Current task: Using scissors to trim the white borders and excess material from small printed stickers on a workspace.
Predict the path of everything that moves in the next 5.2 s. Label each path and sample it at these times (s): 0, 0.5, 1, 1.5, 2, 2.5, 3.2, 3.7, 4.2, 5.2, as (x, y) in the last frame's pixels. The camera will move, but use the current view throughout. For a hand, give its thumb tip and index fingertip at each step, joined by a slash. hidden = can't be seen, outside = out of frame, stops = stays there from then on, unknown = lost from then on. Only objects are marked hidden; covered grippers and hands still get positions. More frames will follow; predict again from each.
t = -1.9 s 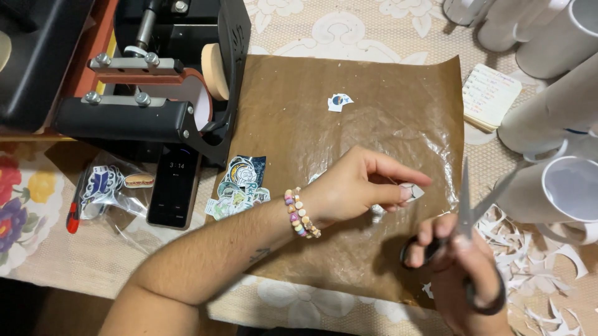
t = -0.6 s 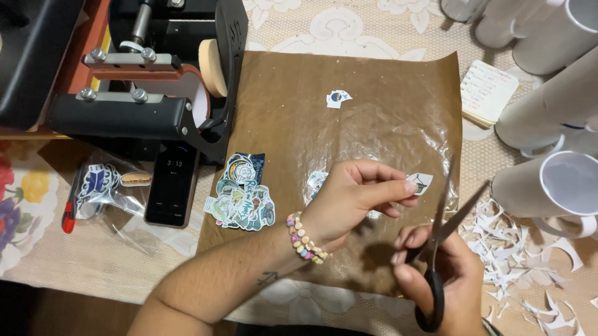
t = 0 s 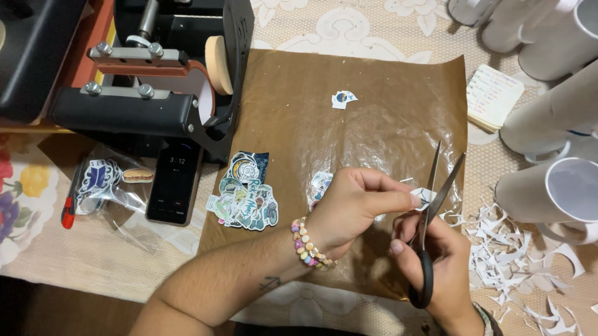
black-handled scissors: (424, 227) (425, 225) (427, 235) (428, 236) (426, 234) (427, 233) (430, 235) (429, 235) (429, 236) (457, 198)
small whale-tail sticker: (422, 199) (424, 200) (421, 204) (422, 212) (421, 213) (421, 213) (422, 216) (421, 216) (420, 217) (411, 204)
left hand: (418, 200)/(411, 203) (418, 202)/(416, 200) (417, 206)/(415, 203) (418, 211)/(418, 207) (415, 212)/(419, 209) (415, 211)/(419, 209) (418, 214)/(418, 211) (418, 212)/(419, 211) (417, 212)/(415, 213) (408, 204)/(419, 193)
right hand: (394, 241)/(406, 246) (395, 238)/(408, 246) (402, 251)/(413, 258) (402, 254)/(414, 258) (399, 252)/(412, 255) (400, 248)/(413, 253) (402, 254)/(417, 258) (402, 252)/(416, 256) (402, 254)/(416, 258) (414, 209)/(432, 210)

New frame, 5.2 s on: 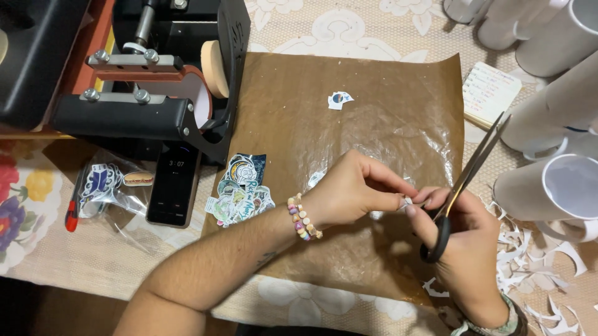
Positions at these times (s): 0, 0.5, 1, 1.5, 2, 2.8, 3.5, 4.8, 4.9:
black-handled scissors: (453, 198) (451, 188) (452, 178) (441, 178) (434, 149) (463, 215) (434, 201) (426, 200) (426, 200)
small whale-tail sticker: (407, 203) (410, 187) (369, 187) (337, 199) hidden hidden hidden hidden hidden
white sticker with blue and orange circle: (336, 98) (336, 98) (336, 98) (336, 98) (336, 98) (336, 98) (341, 98) (337, 85) (340, 78)
left hand: (404, 204)/(415, 193) (402, 184)/(401, 186) (366, 184)/(363, 186) (335, 196)/(324, 191) (333, 248)/(325, 246) (339, 240)/(331, 242) (337, 101)/(338, 92) (335, 82)/(333, 86) (336, 77)/(335, 82)
right hand: (410, 209)/(428, 210) (414, 193)/(433, 196) (431, 177)/(422, 171) (420, 178)/(416, 168) (417, 145)/(405, 156) (441, 231)/(441, 227) (400, 210)/(410, 192) (397, 209)/(403, 196) (397, 208)/(404, 195)

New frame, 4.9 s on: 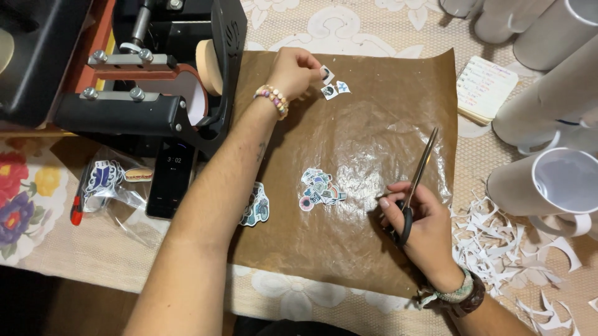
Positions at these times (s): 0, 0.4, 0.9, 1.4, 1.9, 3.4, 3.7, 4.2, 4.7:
black-handled scissors: (411, 194) (410, 187) (406, 180) (410, 183) (414, 181) (427, 171) (438, 174) (400, 192) (403, 194)
white sticker with blue and orange circle: (326, 75) (358, 162) (355, 184) (360, 184) (365, 187) (380, 181) (388, 173) (398, 159) (398, 164)
left hand: (325, 74)/(323, 79) (354, 158)/(353, 154) (351, 176)/(356, 177) (358, 172)/(359, 166) (365, 186)/(363, 185) (378, 185)/(380, 182) (386, 175)/(388, 172) (402, 161)/(399, 165) (404, 166)/(399, 178)
right hand: (382, 202)/(390, 190) (376, 194)/(392, 178) (369, 186)/(389, 180) (373, 189)/(394, 181) (377, 184)/(398, 178) (392, 170)/(413, 164) (404, 167)/(426, 167) (366, 204)/(377, 208) (374, 199)/(387, 207)

